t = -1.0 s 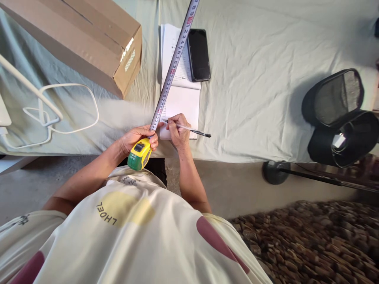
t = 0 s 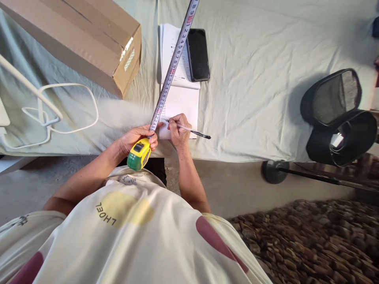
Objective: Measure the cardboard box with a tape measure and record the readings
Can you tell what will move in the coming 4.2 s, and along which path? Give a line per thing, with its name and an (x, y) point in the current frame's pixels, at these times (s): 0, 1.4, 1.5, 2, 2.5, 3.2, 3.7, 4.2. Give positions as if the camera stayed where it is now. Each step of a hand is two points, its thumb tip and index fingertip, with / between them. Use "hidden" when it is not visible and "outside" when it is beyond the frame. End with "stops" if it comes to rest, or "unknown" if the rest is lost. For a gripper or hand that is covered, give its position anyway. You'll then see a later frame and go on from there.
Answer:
yellow and green tape measure: (139, 154) (139, 154) (139, 154) (129, 166) (92, 182) (64, 199) (72, 200) (67, 199)
pen with black cap: (188, 129) (190, 130) (190, 129) (188, 130) (174, 117) (152, 96) (162, 93) (164, 92)
brown cardboard box: (85, 37) (85, 37) (85, 37) (85, 37) (82, 42) (93, 47) (96, 13) (102, 32)
left hand: (156, 134)/(165, 127) (155, 134)/(166, 127) (154, 134)/(166, 127) (147, 146)/(152, 144) (109, 160)/(114, 158) (81, 171)/(88, 172) (87, 173)/(93, 174) (82, 172)/(88, 174)
right hand: (172, 120)/(170, 124) (172, 119)/(172, 124) (173, 119)/(172, 125) (176, 113)/(175, 114) (117, 97)/(136, 71) (133, 108)/(151, 82) (139, 101)/(162, 75) (140, 104)/(161, 79)

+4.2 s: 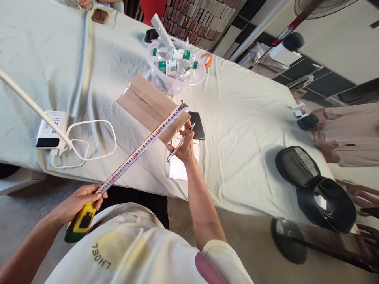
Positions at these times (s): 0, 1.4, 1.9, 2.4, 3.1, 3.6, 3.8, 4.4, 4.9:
yellow and green tape measure: (82, 222) (44, 194) (58, 200) (70, 206) (94, 209) (106, 206) (126, 201) (156, 190) (154, 188)
pen with black cap: (180, 143) (216, 163) (222, 171) (208, 157) (192, 141) (167, 145) (192, 162) (195, 174) (193, 172)
brown cardboard box: (153, 110) (159, 146) (169, 154) (163, 132) (156, 104) (140, 108) stops
left hand: (104, 194)/(105, 199) (84, 177)/(81, 179) unknown
right hand: (162, 147)/(179, 135) (199, 156)/(200, 147) (204, 164)/(203, 153) unknown

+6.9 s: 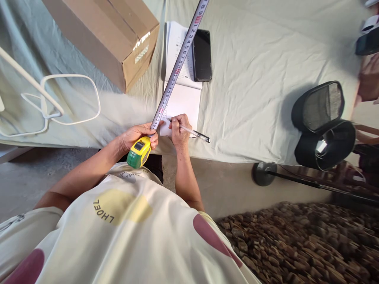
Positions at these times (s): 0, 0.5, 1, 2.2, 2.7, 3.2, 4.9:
yellow and green tape measure: (139, 151) (139, 152) (138, 151) (135, 154) (103, 174) (71, 185) hidden
pen with black cap: (189, 130) (189, 130) (189, 130) (193, 131) (168, 111) (140, 89) (217, 118)
brown cardboard box: (106, 32) (106, 32) (106, 32) (106, 32) (106, 32) (98, 34) (144, 97)
left hand: (155, 133)/(166, 126) (155, 133)/(164, 126) (155, 133)/(164, 126) (153, 137)/(165, 129) (124, 156)/(134, 152) (89, 158)/(94, 156) unknown
right hand: (175, 117)/(173, 124) (174, 118)/(173, 124) (176, 118)/(174, 125) (189, 116)/(182, 114) unknown

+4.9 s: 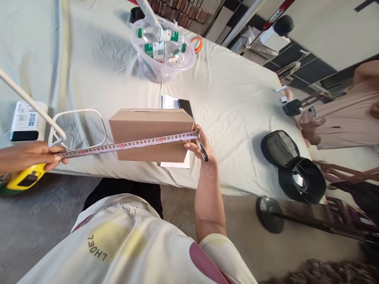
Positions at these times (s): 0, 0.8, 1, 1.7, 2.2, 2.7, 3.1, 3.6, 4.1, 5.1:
yellow and green tape measure: hidden hidden (52, 195) (81, 202) (111, 189) (146, 180) stops
pen with black cap: (203, 151) (203, 157) (191, 148) (174, 128) (180, 136) (182, 151) (184, 162) (183, 162) (184, 162) (186, 163)
brown cardboard box: (152, 136) (159, 142) (154, 125) (141, 90) (128, 101) stops
right hand: (184, 144)/(188, 135) (186, 150)/(187, 140) (178, 139)/(182, 137) (164, 115)/(171, 120) (174, 137)/(174, 131) unknown

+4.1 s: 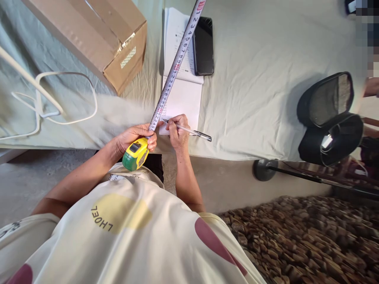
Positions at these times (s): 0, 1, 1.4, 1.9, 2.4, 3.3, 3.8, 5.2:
yellow and green tape measure: (136, 154) (136, 153) (136, 153) (136, 153) (135, 155) (81, 180) (64, 182) (17, 195)
pen with black cap: (188, 129) (191, 130) (188, 130) (190, 130) (191, 132) (136, 91) (121, 82) (186, 83)
brown cardboard box: (92, 32) (92, 32) (92, 32) (92, 32) (92, 32) (92, 32) outside (92, 59)
left hand: (155, 135)/(166, 126) (155, 135)/(165, 125) (155, 135)/(165, 124) (154, 135)/(165, 125) (154, 136)/(165, 128) (100, 154)/(105, 152) (76, 158)/(80, 153) (52, 165)/(59, 165)
right hand: (171, 120)/(169, 125) (173, 120)/(172, 124) (173, 120)/(172, 124) (174, 119)/(173, 124) (174, 120)/(173, 126) (108, 99)/(139, 69) (95, 83)/(124, 63) (151, 78)/(179, 62)

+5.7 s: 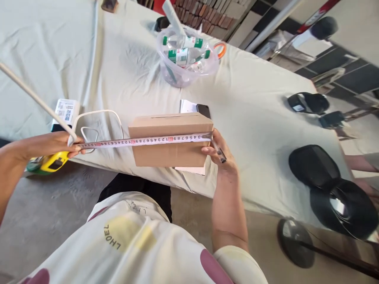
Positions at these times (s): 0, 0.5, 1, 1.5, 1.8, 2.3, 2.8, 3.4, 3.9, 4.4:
yellow and green tape measure: (83, 190) (93, 193) (103, 195) (103, 189) (111, 190) (155, 186) (160, 181) stops
pen with black cap: (218, 151) (216, 147) (202, 128) (188, 120) (167, 134) (203, 170) (200, 169) stops
brown cardboard box: (170, 140) (173, 132) (168, 94) (158, 78) (149, 100) (164, 110) stops
right hand: (201, 147)/(202, 136) (199, 141)/(202, 136) (192, 116)/(194, 125) (180, 106)/(185, 114) (154, 135)/(167, 125) (193, 159)/(192, 156) (186, 159)/(184, 162) stops

